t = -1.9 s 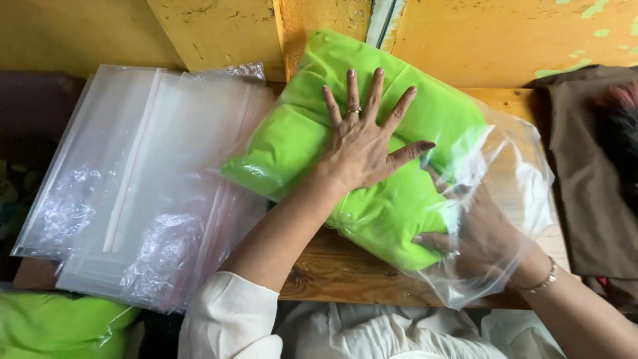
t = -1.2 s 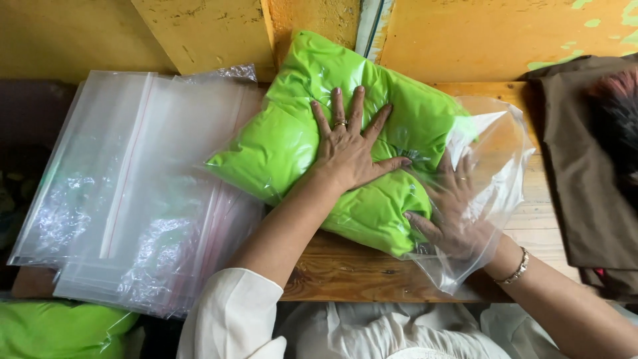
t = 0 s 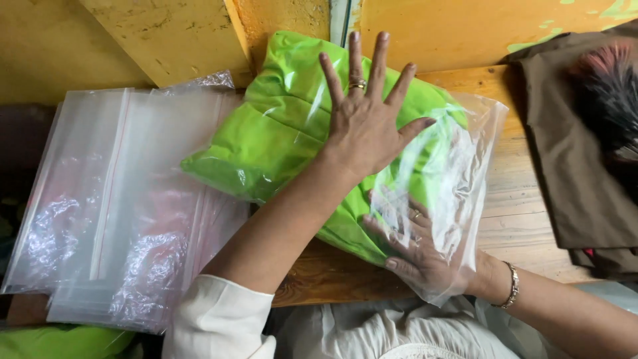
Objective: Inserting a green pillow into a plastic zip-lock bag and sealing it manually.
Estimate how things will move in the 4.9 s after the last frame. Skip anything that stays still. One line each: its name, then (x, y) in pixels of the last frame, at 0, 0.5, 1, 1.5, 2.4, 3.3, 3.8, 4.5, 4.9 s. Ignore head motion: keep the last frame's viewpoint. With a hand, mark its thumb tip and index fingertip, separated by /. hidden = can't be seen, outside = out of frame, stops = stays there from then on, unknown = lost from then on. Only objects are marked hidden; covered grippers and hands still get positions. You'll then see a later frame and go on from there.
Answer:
lime green pillow: (329, 147) (329, 149) (333, 146) (334, 149) (334, 144) (349, 157) (353, 149) stops
clear plastic zip-lock bag: (351, 157) (351, 158) (349, 155) (350, 157) (352, 152) (367, 166) (370, 159) stops
left hand: (432, 121)/(412, 62) (418, 115)/(407, 72) (420, 125)/(418, 79) (419, 125)/(420, 86) (432, 134)/(442, 93) (462, 165)/(463, 124) (453, 152)/(450, 112) (455, 128)/(442, 94) (458, 123)/(443, 91)
right hand: (387, 261)/(366, 220) (408, 166)/(407, 131) (437, 134)/(450, 123) (455, 147)/(458, 150) (460, 132)/(468, 133) (463, 136)/(470, 129) (458, 186)/(480, 163) (464, 212)/(450, 199) (454, 244)/(427, 218)

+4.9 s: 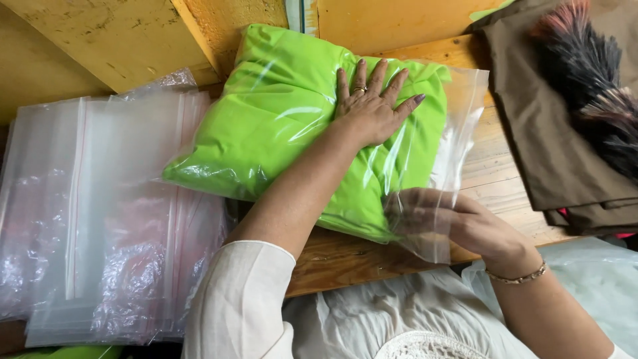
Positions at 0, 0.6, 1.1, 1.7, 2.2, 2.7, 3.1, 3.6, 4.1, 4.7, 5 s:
lime green pillow: (319, 133) (313, 134) (313, 130) (311, 135) (334, 152) (349, 168) (346, 164) stops
clear plastic zip-lock bag: (335, 139) (329, 140) (329, 137) (325, 141) (355, 150) (375, 165) (367, 160) stops
left hand: (420, 97)/(404, 66) (440, 113)/(435, 72) (447, 118)/(441, 79) (440, 114)/(432, 75) (432, 29)/(403, 6) (344, 96)/(313, 58) (338, 118)/(311, 84) (340, 115)/(313, 84) (341, 115)/(315, 86) (389, 159)/(353, 110) (389, 201)/(359, 135)
right hand: (426, 218)/(399, 196) (385, 234)/(371, 220) (409, 234)/(387, 212) (436, 183)/(468, 147) (481, 192)/(479, 143) (379, 108)/(402, 39) (353, 120)/(375, 80) (349, 117)/(376, 78) (351, 115)/(377, 77) (357, 118)/(380, 77) (359, 119)/(382, 77)

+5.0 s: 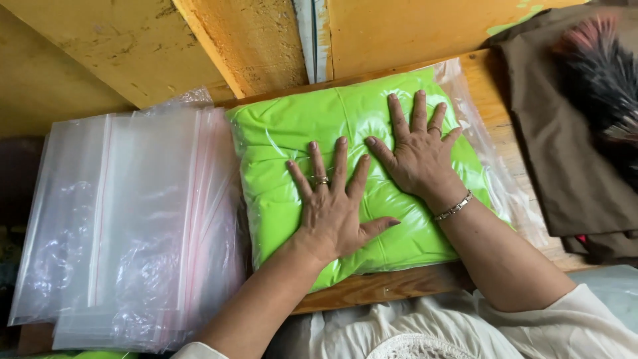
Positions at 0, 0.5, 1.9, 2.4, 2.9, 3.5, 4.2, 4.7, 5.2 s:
lime green pillow: (357, 177) (355, 183) (349, 185) (349, 184) (345, 184) (342, 195) stops
clear plastic zip-lock bag: (376, 175) (375, 178) (363, 183) (361, 183) (358, 181) (354, 192) stops
left hand: (397, 219)/(368, 152) (391, 223)/(360, 160) (425, 111)/(394, 84) (427, 111)/(396, 75) (412, 95)/(374, 68) (445, 46)/(439, 39) (455, 74)/(456, 68) (460, 74)/(461, 68) (459, 64)/(461, 64)
right hand: (368, 137)/(393, 94) (375, 135)/(391, 96) (443, 100)/(464, 104) (452, 83)/(455, 92) (458, 76)/(462, 76) (443, 78)/(451, 76) (450, 85)/(457, 74) (450, 75)/(457, 71) (453, 82)/(459, 76)

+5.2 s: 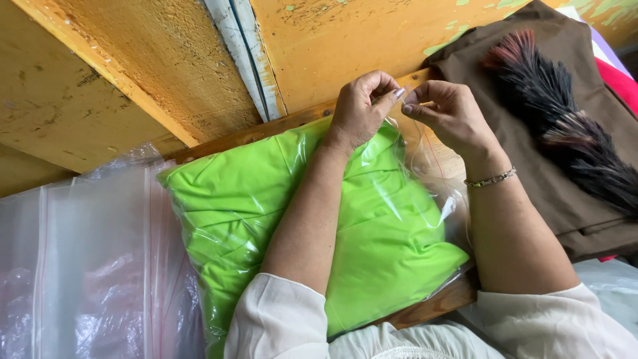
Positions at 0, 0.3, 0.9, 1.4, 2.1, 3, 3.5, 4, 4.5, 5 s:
left hand: (401, 94)/(403, 93) (400, 96)/(402, 96) (402, 103)/(395, 104) (399, 102)/(395, 104) (397, 108)/(395, 106) (400, 94)/(403, 94) (394, 101)/(395, 76) (397, 111)/(399, 82) (401, 102)/(406, 92) (397, 97)/(398, 101)
right hand: (399, 109)/(404, 103) (392, 112)/(398, 106) (396, 123)/(401, 123) (405, 136)/(410, 132) (401, 123)/(405, 121) (394, 111)/(399, 110) (400, 105)/(407, 104) (401, 102)/(407, 97) (397, 103)/(401, 96) (406, 120)/(406, 114)

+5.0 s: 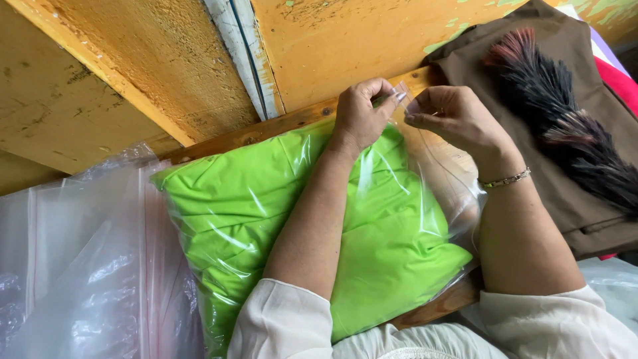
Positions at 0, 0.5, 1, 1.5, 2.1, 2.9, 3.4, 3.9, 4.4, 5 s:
lime green pillow: (309, 237) (310, 238) (313, 238) (310, 240) (313, 239) (312, 238) (309, 235) (317, 218) (264, 222) (251, 226)
clear plastic zip-lock bag: (325, 232) (326, 232) (328, 232) (326, 235) (328, 234) (328, 232) (325, 229) (335, 212) (280, 219) (268, 223)
left hand: (397, 96)/(399, 100) (394, 100)/(394, 99) (390, 93)/(391, 90) (397, 96)/(396, 94) (396, 104)/(397, 103) (401, 99)/(388, 98) (403, 96)/(385, 74) (357, 147)/(317, 126) (309, 165)/(245, 108) (370, 127)/(378, 130)
right hand: (407, 120)/(406, 114) (399, 126)/(400, 116) (399, 122)/(401, 115) (393, 117)/(395, 109) (393, 116)/(396, 109) (410, 128)/(410, 128) (406, 131)/(415, 145) (412, 136)/(418, 143) (387, 157)/(393, 169) (382, 158)/(391, 168)

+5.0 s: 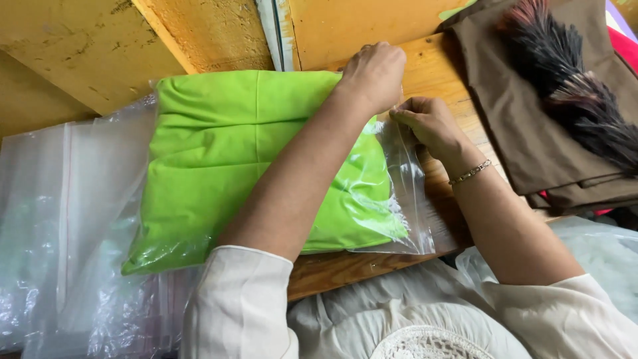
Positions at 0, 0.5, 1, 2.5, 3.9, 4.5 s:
lime green pillow: (264, 168) (272, 168) (271, 169) (285, 156) stops
clear plastic zip-lock bag: (280, 167) (287, 168) (285, 168) (299, 154) stops
left hand: (382, 77)/(389, 82) (402, 77)/(399, 75) (387, 84)/(379, 95) (397, 151)/(383, 121) (409, 158)/(385, 114) (411, 156)/(386, 113)
right hand: (391, 110)/(399, 120) (398, 109)/(408, 118) (391, 127)/(402, 140) (409, 128)/(417, 128) (435, 215)/(441, 219) (451, 211)/(453, 224)

